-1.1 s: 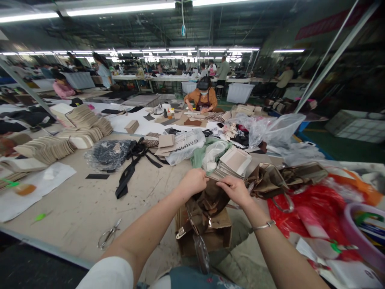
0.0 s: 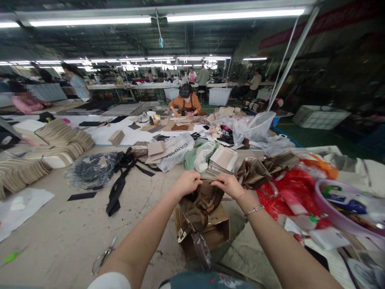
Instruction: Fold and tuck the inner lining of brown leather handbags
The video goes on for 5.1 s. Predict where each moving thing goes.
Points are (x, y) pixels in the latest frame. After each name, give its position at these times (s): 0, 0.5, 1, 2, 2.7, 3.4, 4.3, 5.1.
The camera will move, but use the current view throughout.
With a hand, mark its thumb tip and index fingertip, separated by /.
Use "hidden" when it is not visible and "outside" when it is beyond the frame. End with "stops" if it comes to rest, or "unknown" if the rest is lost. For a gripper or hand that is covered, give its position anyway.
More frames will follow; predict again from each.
left hand: (202, 182)/(198, 185) (201, 179)/(198, 181) (199, 178)/(196, 180) (195, 181)/(194, 177) (193, 179)/(192, 182) (192, 178)/(191, 179) (194, 183)/(195, 187) (193, 178)/(193, 181)
right hand: (212, 184)/(213, 184) (211, 181)/(214, 186) (209, 184)/(207, 180) (203, 180)/(206, 183) (203, 181)/(207, 186) (197, 181)/(201, 183) (202, 184)/(205, 186) (200, 181)/(205, 185)

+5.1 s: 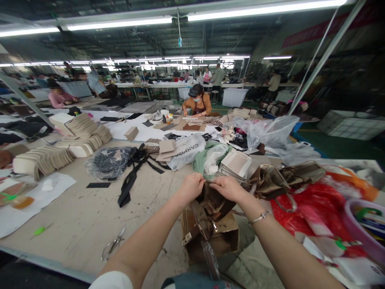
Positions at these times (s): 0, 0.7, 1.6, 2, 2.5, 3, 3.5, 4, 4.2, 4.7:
brown leather handbag: (208, 211) (209, 213) (210, 218) (212, 219) (211, 218) (211, 218) (211, 213) stops
left hand: (204, 180)/(203, 184) (193, 196)/(196, 180) (204, 189)/(204, 189) (205, 187)/(204, 188) (202, 186)/(202, 187) (203, 188)/(204, 181) (196, 190)/(199, 181) (203, 188)/(203, 188) stops
right hand: (211, 185)/(216, 190) (210, 185)/(215, 189) (216, 192)/(220, 195) (211, 195)/(210, 186) (207, 187)/(209, 189) (209, 187)/(212, 190) (215, 188)/(218, 191) stops

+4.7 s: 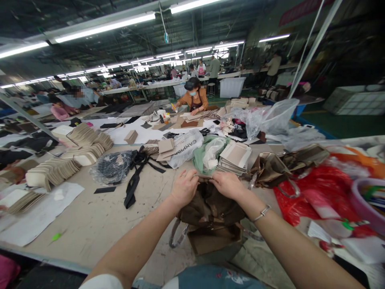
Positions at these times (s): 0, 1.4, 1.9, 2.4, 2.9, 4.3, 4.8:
left hand: (198, 182)/(199, 181) (198, 182)/(197, 182) (201, 185)/(206, 178) (203, 185)/(207, 182) stops
right hand: (211, 181)/(214, 182) (211, 181)/(214, 183) (211, 181)/(212, 181) (211, 181)/(212, 182) (210, 181)/(212, 181) (210, 185)/(206, 179) (211, 181)/(207, 179)

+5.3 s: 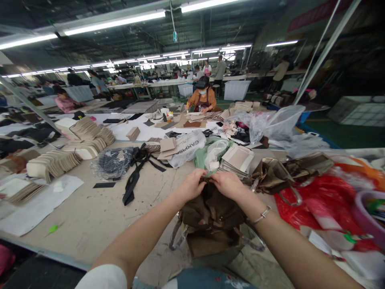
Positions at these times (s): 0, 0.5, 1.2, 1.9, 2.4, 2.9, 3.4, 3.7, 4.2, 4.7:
brown leather handbag: (212, 209) (214, 206) (216, 204) (215, 205) (217, 201) (216, 205) (219, 244) (219, 273) (221, 288) (223, 287)
left hand: (203, 183)/(207, 176) (202, 184)/(201, 182) (205, 178)/(201, 181) (204, 175)/(202, 177) (206, 175)/(202, 176) (208, 174)/(203, 175) (203, 207)/(197, 211) (205, 242)/(205, 247) (214, 255)/(208, 260) (218, 254)/(213, 255)
right hand: (211, 181)/(211, 181) (216, 179)/(213, 177) (218, 178)/(219, 180) (216, 177)/(218, 179) (219, 176)/(218, 174) (223, 178)/(222, 168) (230, 211)/(221, 202) (248, 260)/(230, 240) (245, 271)/(233, 256) (239, 267)/(233, 253)

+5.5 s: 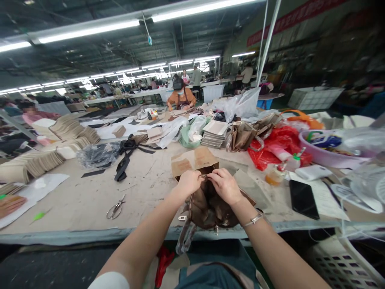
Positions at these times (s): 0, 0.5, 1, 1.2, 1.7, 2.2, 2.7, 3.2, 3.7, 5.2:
left hand: (203, 179)/(200, 181) (202, 179)/(199, 181) (201, 178)/(199, 181) (202, 179)/(201, 181) (204, 181)/(205, 178) (204, 179)/(205, 177) (206, 178)/(206, 177) (206, 176)/(205, 177) (204, 175)/(203, 178) (207, 174)/(207, 177)

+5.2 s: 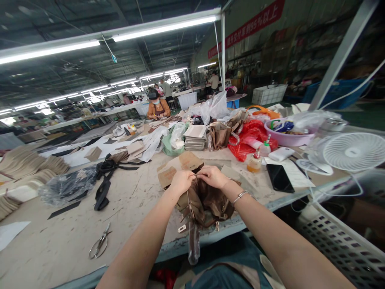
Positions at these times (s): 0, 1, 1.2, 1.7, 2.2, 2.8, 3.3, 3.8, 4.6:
left hand: (195, 176)/(195, 180) (193, 176)/(193, 176) (193, 175)/(193, 177) (192, 178)/(194, 178) (189, 183)/(190, 182) (195, 178)/(194, 182) (195, 179)/(196, 182) (197, 182)/(197, 183) unknown
right hand: (199, 176)/(196, 176) (199, 174)/(195, 175) (199, 175)/(196, 173) (199, 177)/(197, 178) (197, 179)/(197, 181) (200, 177)/(200, 179) (200, 176)/(197, 179) (200, 177)/(197, 178) (242, 156)/(241, 151)

